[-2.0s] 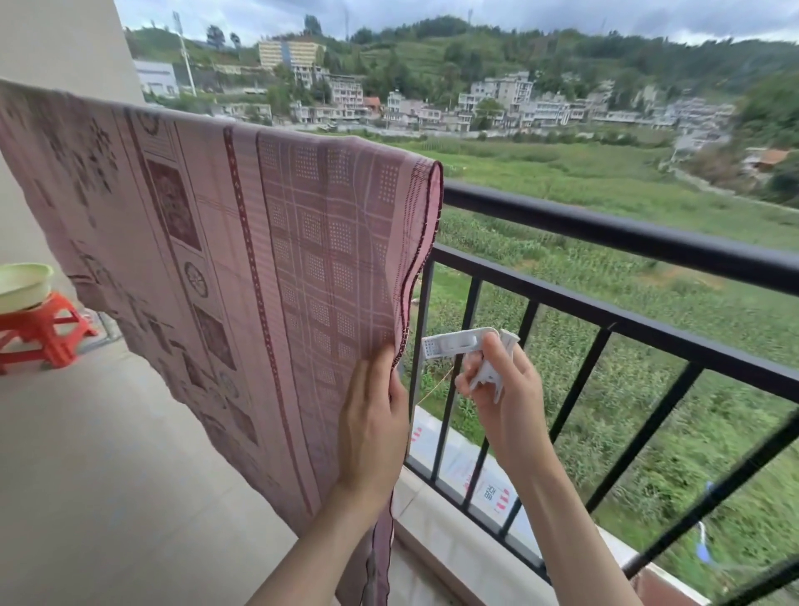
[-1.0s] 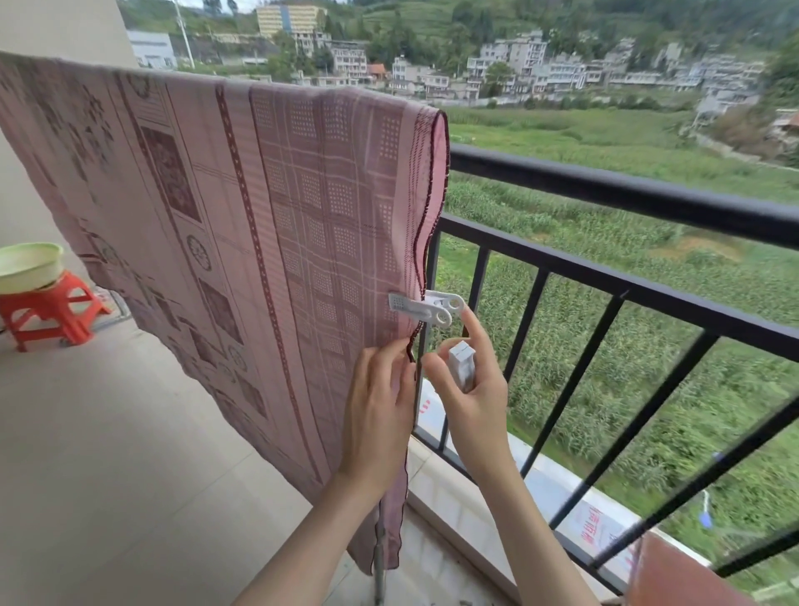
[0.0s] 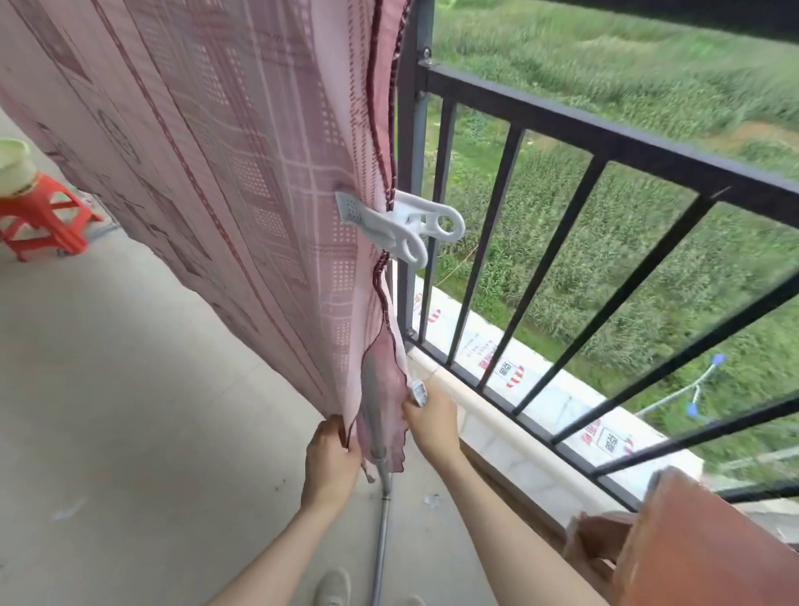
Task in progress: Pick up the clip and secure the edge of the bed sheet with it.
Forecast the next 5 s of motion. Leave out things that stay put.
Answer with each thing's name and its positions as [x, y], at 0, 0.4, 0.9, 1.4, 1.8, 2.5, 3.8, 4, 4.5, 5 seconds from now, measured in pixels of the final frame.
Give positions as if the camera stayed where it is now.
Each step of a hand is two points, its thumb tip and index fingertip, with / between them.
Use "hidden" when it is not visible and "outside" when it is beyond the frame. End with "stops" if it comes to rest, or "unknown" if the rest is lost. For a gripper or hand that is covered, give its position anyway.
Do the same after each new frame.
light grey plastic clip: [418, 394] [426, 412] [426, 435] [421, 443] [410, 481] [392, 480] [399, 475] stops
pink patterned bed sheet: [231, 169] [233, 173] [229, 190] [231, 239] [241, 273] [219, 332] [250, 331] [251, 330] [254, 321] [259, 311]
left hand: [346, 436]/[353, 441] [347, 457]/[348, 466] [368, 451]/[366, 461] [397, 440]/[385, 436] [372, 441]/[368, 439] [382, 450]/[389, 469] [386, 450]/[396, 460] [385, 452]/[394, 462] [380, 451]/[387, 465] [379, 450]/[380, 469]
right hand: [414, 406]/[415, 409] [421, 421]/[421, 427] [407, 442]/[408, 445] [394, 454]/[387, 442] [404, 446]/[390, 471] [378, 450]/[380, 455] [405, 489]/[407, 471] [408, 490]/[405, 474] [397, 515]/[406, 493] [405, 535]/[412, 509]

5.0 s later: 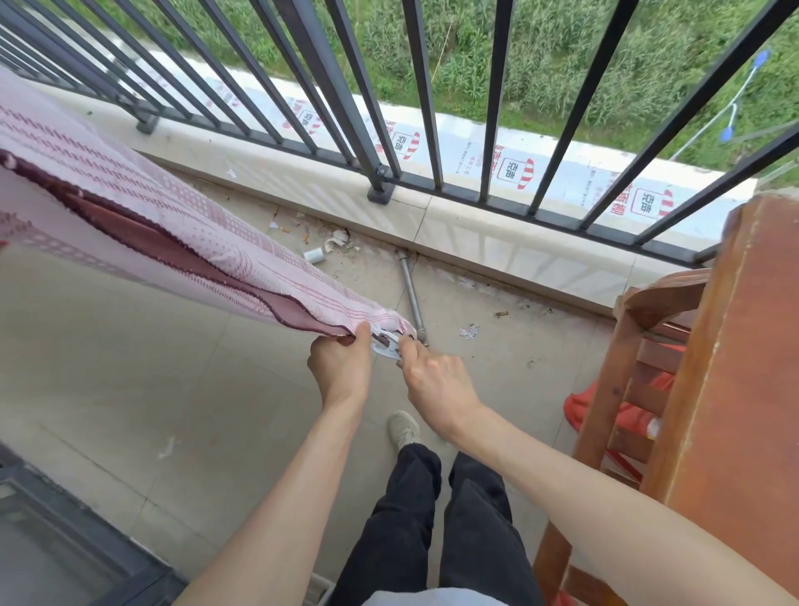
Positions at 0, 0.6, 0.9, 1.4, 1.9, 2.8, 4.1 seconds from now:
light grey plastic clip: hidden hidden outside outside outside [282, 496] outside
pink patterned bed sheet: [156, 219] [147, 186] [350, 307] stops
left hand: [359, 326]/[367, 347] [369, 331]/[370, 334] [405, 412]/[404, 366] outside outside [220, 562]/[255, 517] outside
right hand: [427, 399]/[425, 371] [377, 365]/[395, 317] [442, 402]/[472, 349] outside outside outside/[417, 601] outside

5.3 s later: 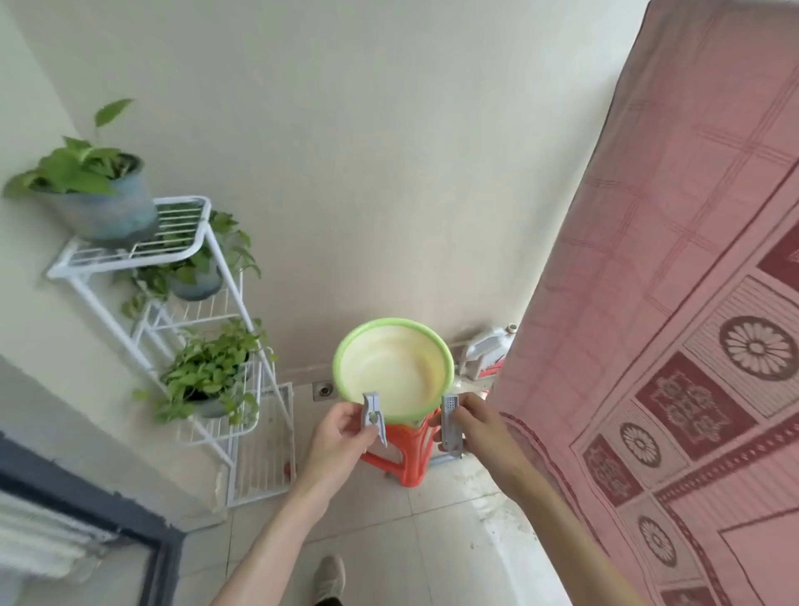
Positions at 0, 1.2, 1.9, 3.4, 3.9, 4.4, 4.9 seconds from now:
light grey plastic clip: [375, 416] [560, 257] [560, 252] [546, 243] [555, 234] stops
light grey plastic clip: [451, 424] [568, 248] [570, 239] [510, 234] [517, 221] [513, 311] [526, 322]
pink patterned bed sheet: [668, 312] [668, 312] [704, 199] [679, 226] [678, 233] [682, 320] [637, 327]
left hand: [377, 427]/[376, 412] [573, 173]/[596, 167] [595, 188]/[596, 185] [575, 212]/[569, 212] [573, 211]/[568, 211] [527, 265]/[536, 267] [535, 311]/[551, 315]
right hand: [453, 415]/[439, 415] [558, 253]/[556, 264] [559, 248]/[569, 247] [531, 240]/[525, 234] [539, 226]/[538, 222] [510, 317]/[500, 321] [529, 325]/[528, 337]

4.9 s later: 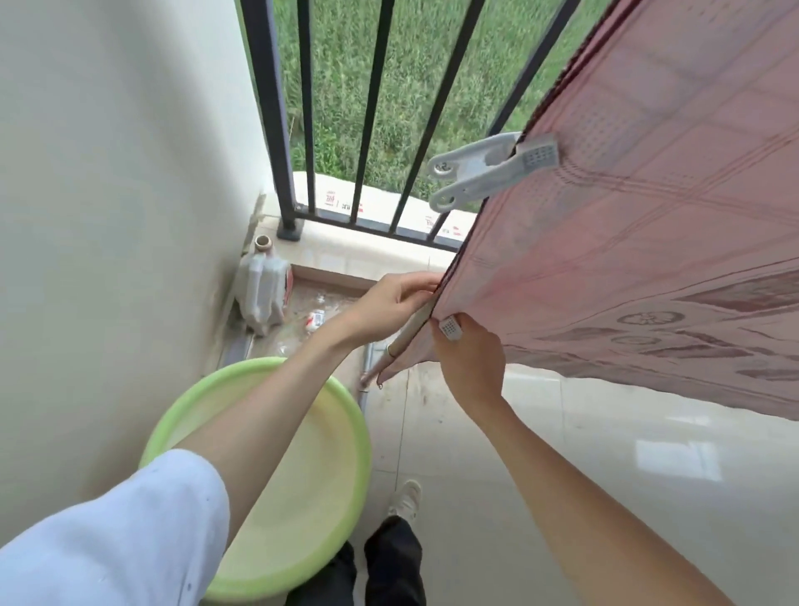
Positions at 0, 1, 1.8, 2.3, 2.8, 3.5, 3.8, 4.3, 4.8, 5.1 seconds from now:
light grey plastic clip: [449, 329] [448, 341] [475, 346] [428, 356] [421, 362] [403, 383] [396, 376] [394, 358] [386, 358] [387, 358]
pink patterned bed sheet: [637, 225] [623, 231] [616, 241] [593, 250] [580, 266] [578, 262] [580, 263] [581, 262] [565, 260] [566, 262]
left hand: [430, 295]/[459, 281] [410, 268]/[413, 274] [392, 291]/[411, 294] [390, 334]/[396, 340] [399, 340]/[410, 331] [392, 334]/[395, 335] [393, 335]/[397, 337] [387, 335]/[398, 336] [399, 328]/[396, 329] [399, 328]/[391, 328]
right hand: [435, 315]/[444, 327] [430, 334]/[436, 349] [456, 340]/[461, 334] [410, 353]/[401, 343] [405, 357]/[401, 339] [390, 367]/[393, 376] [386, 380]/[385, 375] [387, 364]/[381, 364] [380, 373]/[368, 370] [378, 374]/[367, 369]

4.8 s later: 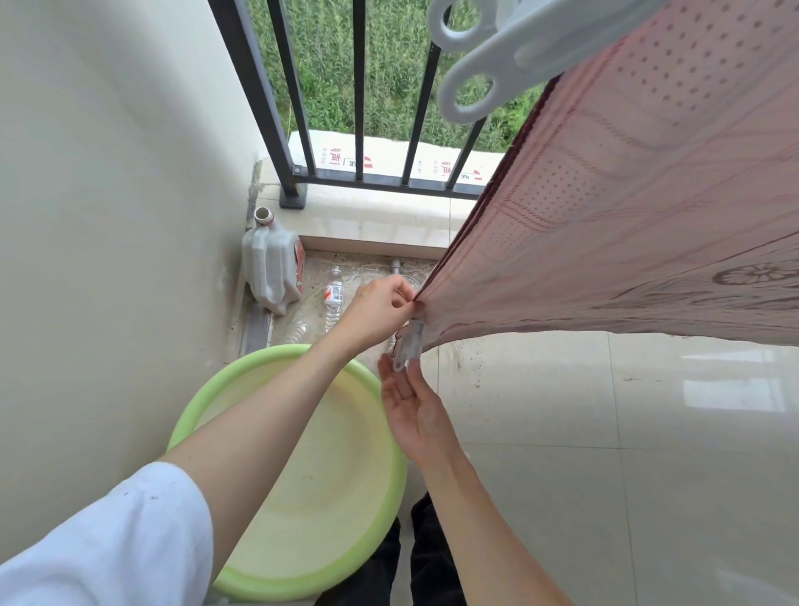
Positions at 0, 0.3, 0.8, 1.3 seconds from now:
right hand: [402, 361]/[388, 358] [400, 363]/[386, 357] [398, 350]/[386, 344] [395, 339]/[386, 336]

